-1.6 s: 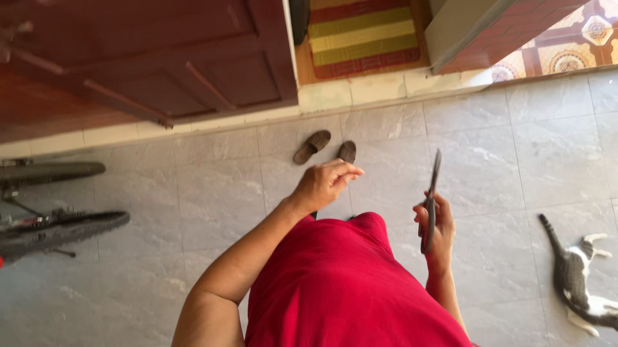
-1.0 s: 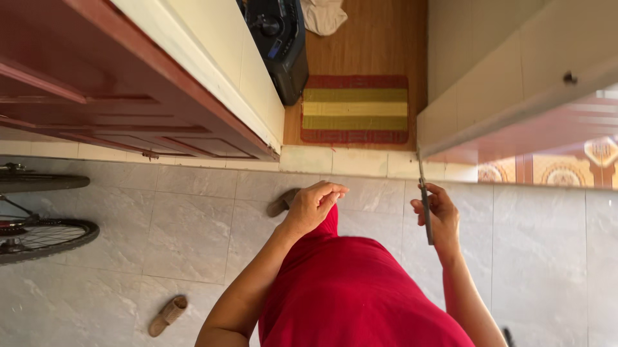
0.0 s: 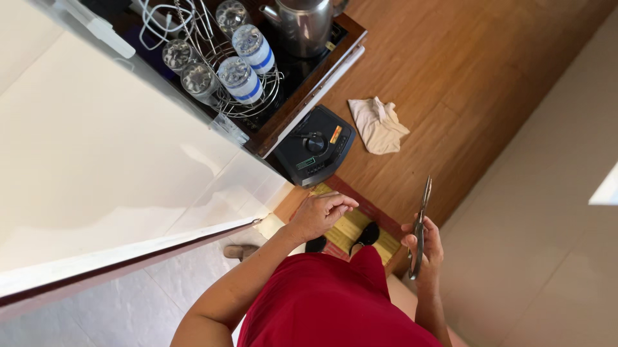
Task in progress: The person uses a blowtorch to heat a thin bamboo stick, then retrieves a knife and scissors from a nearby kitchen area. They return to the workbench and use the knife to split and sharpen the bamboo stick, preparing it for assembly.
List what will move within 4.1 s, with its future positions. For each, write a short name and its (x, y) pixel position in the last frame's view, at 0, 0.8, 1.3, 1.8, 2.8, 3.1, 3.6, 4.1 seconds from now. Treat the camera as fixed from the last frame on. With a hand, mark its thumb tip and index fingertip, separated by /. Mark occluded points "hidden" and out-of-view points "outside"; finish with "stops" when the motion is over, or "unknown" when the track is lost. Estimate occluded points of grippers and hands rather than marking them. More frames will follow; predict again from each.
metal scissors: (421, 227) (444, 89) outside outside outside (326, 35) (379, 191) (321, 328)
small knife with pale handle: hidden hidden hidden outside outside outside (333, 118) (292, 287)
left hand: (347, 207)/(354, 203) (452, 88)/(437, 65) outside outside outside (323, 14)/(308, 22) (367, 184)/(354, 185) (306, 340)/(297, 336)
right hand: (409, 234)/(418, 217) (438, 102)/(446, 71) outside outside outside outside (338, 125)/(325, 140) (303, 291)/(305, 298)

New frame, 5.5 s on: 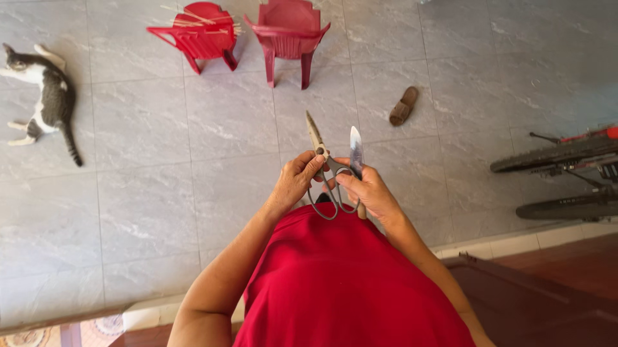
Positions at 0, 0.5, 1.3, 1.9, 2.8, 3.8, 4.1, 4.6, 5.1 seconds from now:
metal scissors: (325, 166) (356, 43) outside outside outside outside stops
small knife with pale handle: (357, 172) (382, 46) outside outside hidden outside outside outside outside
left hand: (320, 158)/(326, 155) (350, 58)/(353, 56) outside outside outside outside outside unknown
right hand: (342, 178)/(332, 161) (368, 61)/(362, 58) outside outside outside outside outside outside outside

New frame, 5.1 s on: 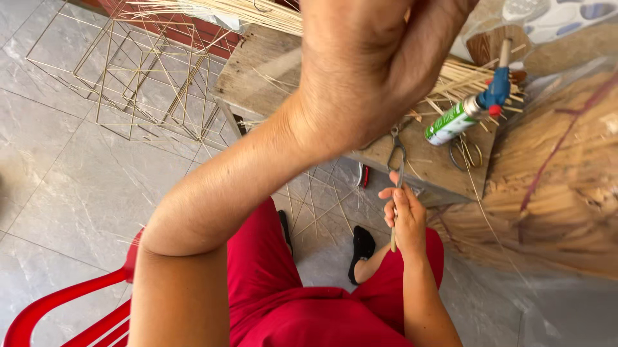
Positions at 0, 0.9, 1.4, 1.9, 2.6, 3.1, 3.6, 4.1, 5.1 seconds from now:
small knife with pale handle: (397, 204) (408, 293) (396, 285) (392, 279) (385, 262) (365, 262) (352, 263) (357, 266) (286, 213)
long bamboo stick: (280, 66) (402, 263) (383, 254) (379, 250) (376, 232) (353, 231) (324, 166) (341, 219) (270, 185)
left hand: (467, 11)/(466, 19) (393, 237)/(395, 228) (380, 234)/(380, 225) (374, 232)/(378, 224) (370, 223)/(368, 208) (365, 187)/(362, 186) unknown
right hand: (401, 192)/(392, 178) (423, 283)/(413, 226) (407, 275)/(399, 223) (400, 268)/(394, 221) (389, 239)/(382, 209) (359, 227)/(352, 206) (337, 228)/(334, 218) (345, 231)/(344, 229) (264, 205)/(262, 219)

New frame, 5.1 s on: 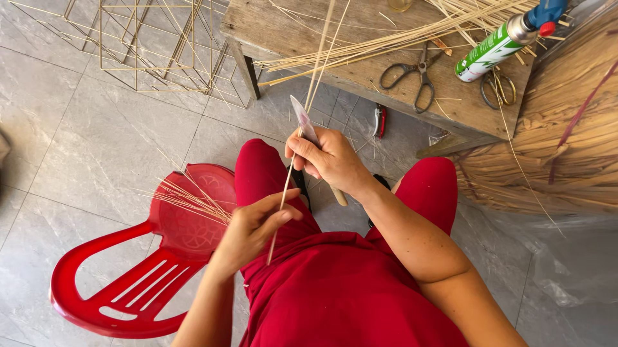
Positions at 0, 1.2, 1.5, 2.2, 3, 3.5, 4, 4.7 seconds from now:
small knife with pale handle: (317, 149) (426, 143) (429, 137) (438, 145) hidden hidden hidden (454, 158)
long bamboo stick: (307, 111) (221, 69) (225, 70) (261, 80) (259, 91) (276, 25) outside outside
thin bamboo sliver: (330, 48) (186, 79) (190, 81) hidden hidden hidden hidden hidden
left hand: (284, 209)/(292, 190) (294, 69)/(304, 71) (299, 66)/(307, 73) (305, 88)/(315, 85) (295, 113)/(293, 103) (312, 57)/(309, 46) outside outside
right hand: (294, 141)/(291, 157) (438, 129)/(437, 126) (438, 123)/(442, 119) (460, 132)/(464, 128) (388, 180)/(383, 190) (391, 189)/(385, 196) (402, 185)/(395, 189) (442, 146)/(435, 141)

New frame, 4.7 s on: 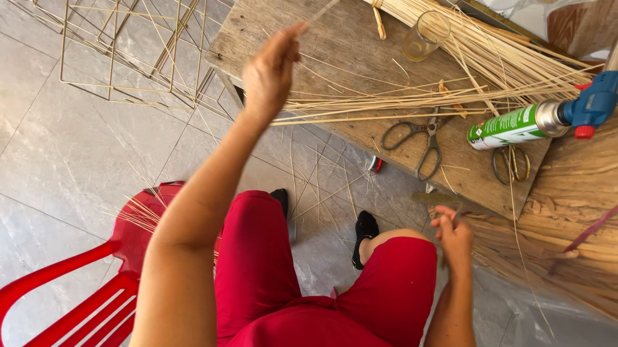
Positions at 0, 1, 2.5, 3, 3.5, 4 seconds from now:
small knife with pale handle: (452, 227) (375, 159) (405, 166) (401, 157) (397, 147) (397, 148)
long bamboo stick: (317, 16) (278, 40) stops
loose bunch of thin bamboo strips: (396, 104) (396, 104) (396, 104) (396, 104) (393, 121) (386, 123)
thin bamboo sliver: hidden (366, 77) (397, 81) (394, 85) (386, 82) (387, 91)
left hand: (296, 36)/(305, 25) (323, 60)/(325, 51) (354, 86)/(353, 85) (354, 91)/(357, 84) (350, 79)/(346, 81) (355, 103)/(350, 102)
right hand: (442, 211)/(434, 203) (359, 159)/(349, 155) (397, 145)/(389, 140) (394, 137)/(386, 131) (389, 126)/(381, 120) (391, 127)/(382, 121)

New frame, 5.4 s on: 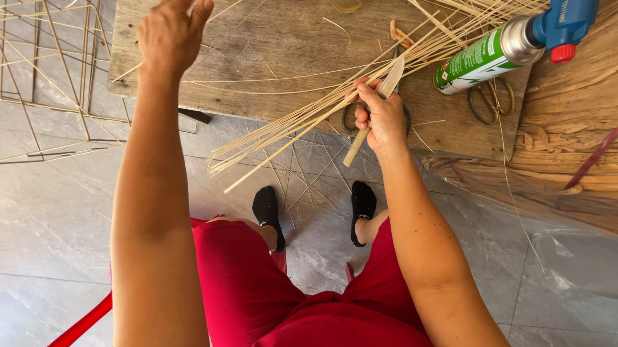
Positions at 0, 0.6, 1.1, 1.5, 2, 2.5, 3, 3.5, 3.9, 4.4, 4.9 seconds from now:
small knife with pale handle: (375, 110) (372, 108) (373, 104) (379, 14) outside (561, 158) (506, 110) (504, 174) (400, 250) (376, 278) (423, 311)
flat bamboo strip: (285, 147) (285, 147) (342, 54) (242, 66) (235, 44) (252, 66) (292, 61) (316, 95) (368, 243) (261, 344) outside
clear drinking glass: (346, 4) (346, 4) (346, 4) (346, 4) outside (539, 123) (520, 64) (528, 68) (536, 74) stops
thin bamboo sliver: (237, 24) (225, 23) (205, 29) (205, 29) (205, 29) (205, 29) (205, 29) (205, 29) (205, 29) hidden hidden
left hand: (212, 7)/outside (243, 11)/outside (290, 115)/(300, 104) (248, 78)/(250, 71) (244, 67)/(247, 63) (256, 74)/(259, 70) (300, 73)/(298, 56) (326, 94)/(327, 88) (356, 207)/(359, 201) (305, 254)/(316, 233) (312, 313)/(306, 304)
right hand: (362, 84)/(359, 86) (359, 83)/(355, 85) (355, 82)/(345, 85) (359, 16)/outside outside (541, 130)/(542, 129) (527, 51)/(530, 42) (515, 133)/(510, 116) (412, 245)/(375, 182) (373, 274)/(344, 215) (384, 304)/(381, 294)

